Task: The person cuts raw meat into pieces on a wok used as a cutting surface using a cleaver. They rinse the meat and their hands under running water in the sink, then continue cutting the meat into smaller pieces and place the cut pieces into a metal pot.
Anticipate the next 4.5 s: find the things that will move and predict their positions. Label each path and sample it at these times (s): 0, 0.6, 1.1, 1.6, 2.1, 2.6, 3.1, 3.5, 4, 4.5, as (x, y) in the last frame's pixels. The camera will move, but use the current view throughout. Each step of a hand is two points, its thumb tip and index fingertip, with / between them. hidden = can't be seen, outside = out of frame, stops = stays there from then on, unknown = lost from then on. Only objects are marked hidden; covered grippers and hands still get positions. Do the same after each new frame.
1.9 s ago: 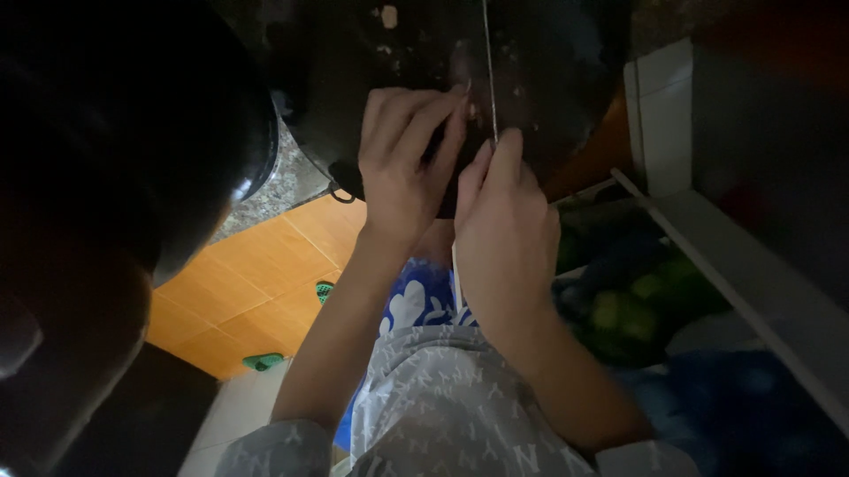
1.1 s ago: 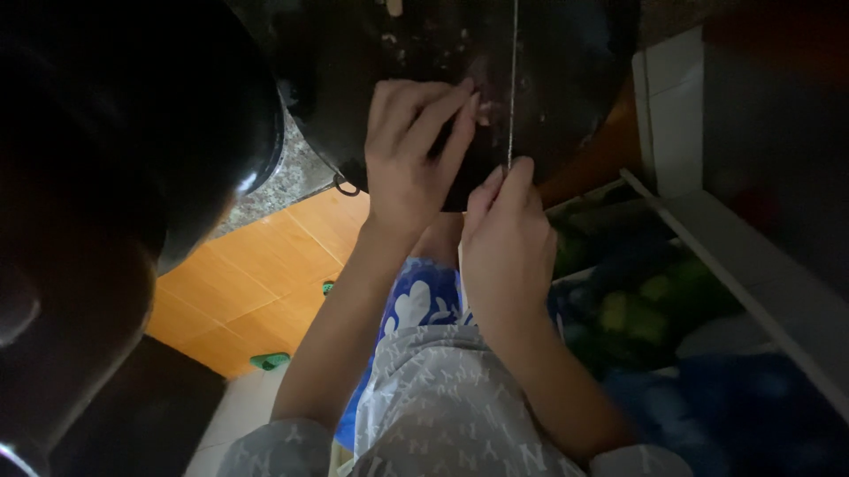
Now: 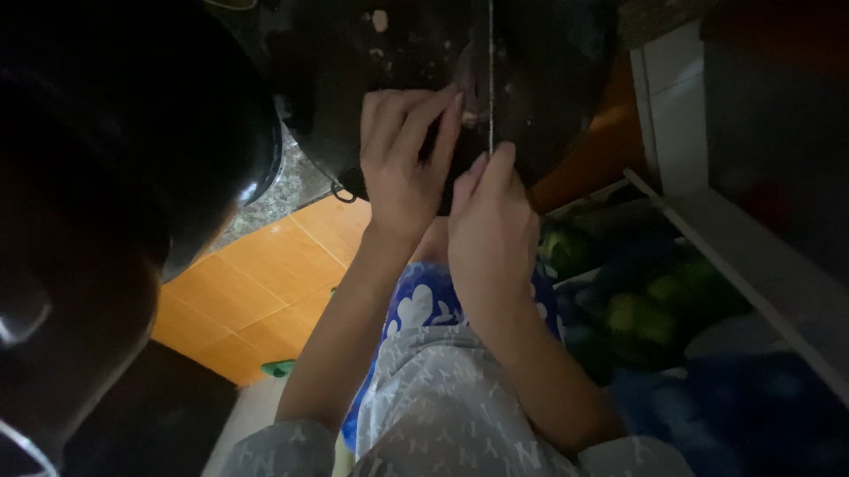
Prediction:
steel cleaver: (490, 80) (499, 88) (496, 76) (504, 80) (490, 69) (483, 59) (478, 63) (481, 68) (604, 50) (557, 32)
left hand: (456, 105)/(451, 90) (460, 106)/(458, 85) (465, 115)/(457, 80) (458, 115)/(466, 75) (461, 112)/(460, 77) (457, 115)/(456, 80) (450, 113)/(449, 80) (440, 111)/(438, 76) (469, 104)/(454, 58) (452, 100)/(436, 67)
right hand: (474, 167)/(491, 172) (480, 187)/(492, 194) (470, 167)/(491, 171) (463, 178)/(499, 155) (465, 177)/(492, 158) (465, 167)/(487, 150) (464, 170)/(484, 157) (474, 164)/(493, 151) (573, 116)/(587, 112) (498, 108)/(537, 85)

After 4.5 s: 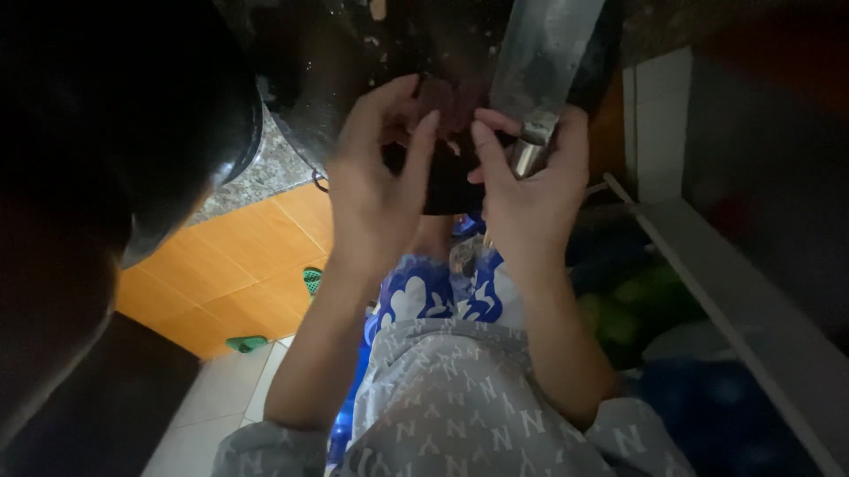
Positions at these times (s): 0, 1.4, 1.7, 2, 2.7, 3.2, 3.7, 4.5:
steel cleaver: (544, 56) (574, 57) (527, 72) (495, 72) (476, 58) (483, 80) (500, 93) (516, 80)
dark red sliced meat: (448, 103) (451, 75) (446, 80) (448, 80) (467, 103) (460, 110) (461, 114) (465, 92)
left hand: (429, 119)/(413, 83) (429, 102)/(418, 74) (437, 105)/(438, 70) (440, 101)/(438, 70) (446, 113)/(447, 81) (445, 113)/(431, 79) (441, 116)/(429, 83) (453, 105)/(438, 85)
right hand: (478, 130)/(520, 109) (530, 123)/(570, 101) (499, 177)/(528, 144) (478, 178)/(497, 138) (467, 153)/(490, 133) (473, 179)/(495, 163) (493, 207)/(508, 199) (502, 176)/(505, 174)

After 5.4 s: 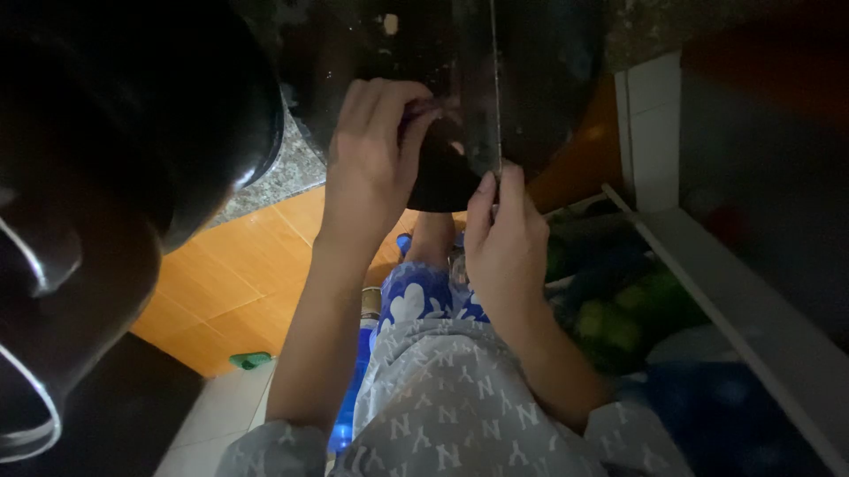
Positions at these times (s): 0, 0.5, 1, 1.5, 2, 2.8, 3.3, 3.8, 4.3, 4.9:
steel cleaver: (486, 86) (457, 86) (461, 55) (461, 68) (478, 66) outside outside outside outside outside
dark red sliced meat: (438, 106) (491, 83) (491, 83) (491, 83) (474, 57) (447, 17) (466, 8) outside outside hidden
round black cutting board: (443, 66) (443, 66) (443, 66) (443, 66) (443, 66) (443, 66) (443, 66) (443, 66) (443, 66) (433, 22)
left hand: (428, 113)/(422, 96) (428, 114)/(420, 93) (421, 112)/(414, 93) (401, 113)/(395, 96) (378, 110)/(367, 92) (472, 47)/(440, 38) (472, 49)/(460, 29) outside outside (384, 127)/(370, 156)
right hand: (484, 180)/(489, 168) (459, 177)/(477, 167) (460, 171)/(485, 147) (463, 177)/(489, 155) (489, 165)/(500, 162) (557, 55)/(571, 60) (567, 26)/(577, 27) outside outside (575, 10)/(582, 32)

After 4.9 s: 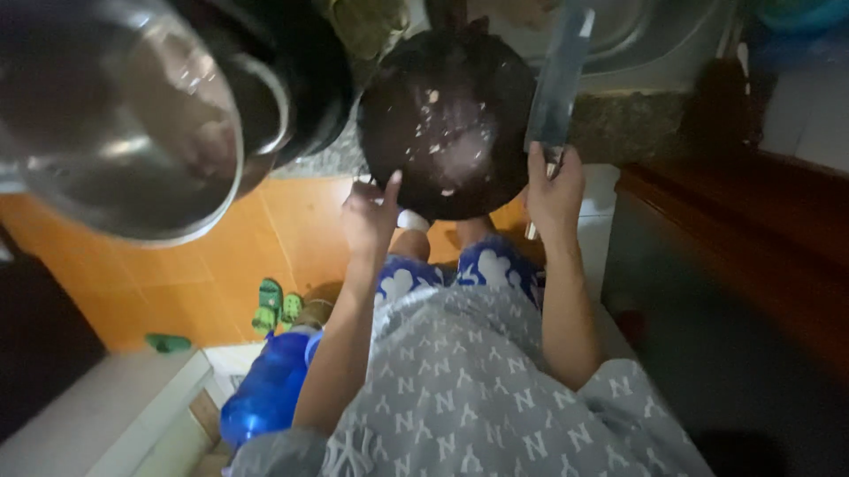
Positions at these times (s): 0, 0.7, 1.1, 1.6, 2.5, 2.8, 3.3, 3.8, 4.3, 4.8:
steel cleaver: (558, 87) (562, 117) (537, 106) (533, 114) (529, 122) (498, 130) (479, 128) (466, 135) (466, 144) (472, 143)
round black cutting board: (448, 125) (440, 149) (452, 148) (466, 147) (547, 205) stops
brownish meat chunk: (172, 60) (172, 60) (172, 60) (172, 60) (172, 60) (385, 67) (386, 107) (344, 143) (332, 126) (343, 125)
left hand: (396, 179)/(377, 196) (401, 190)/(350, 205) (443, 196)/(417, 207) (446, 205)/(432, 210) (360, 159)/(334, 130) (400, 87)/(359, 55) (393, 124)/(384, 112) (299, 208)/(317, 191) (305, 192)/(305, 175) (335, 164)/(341, 133)
right hand: (535, 146)/(537, 159) (538, 167)/(541, 175) (526, 159)/(537, 160) (521, 163)/(533, 165) (521, 186)/(519, 190) (491, 179)/(490, 188) (475, 178)/(480, 186) (462, 187)/(468, 191) (466, 190)/(473, 198) (477, 193)/(478, 204)

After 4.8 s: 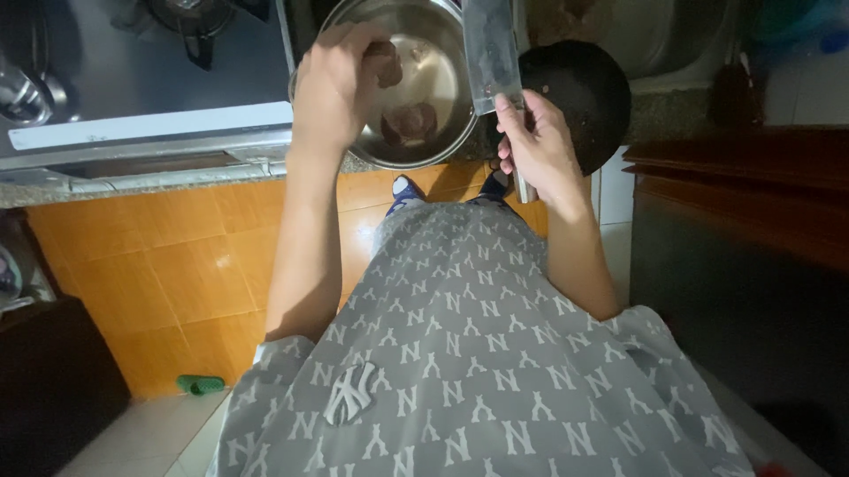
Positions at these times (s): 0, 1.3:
brownish meat chunk: (382, 64) (416, 52)
left hand: (382, 57)/(388, 26) (402, 79)/(402, 67)

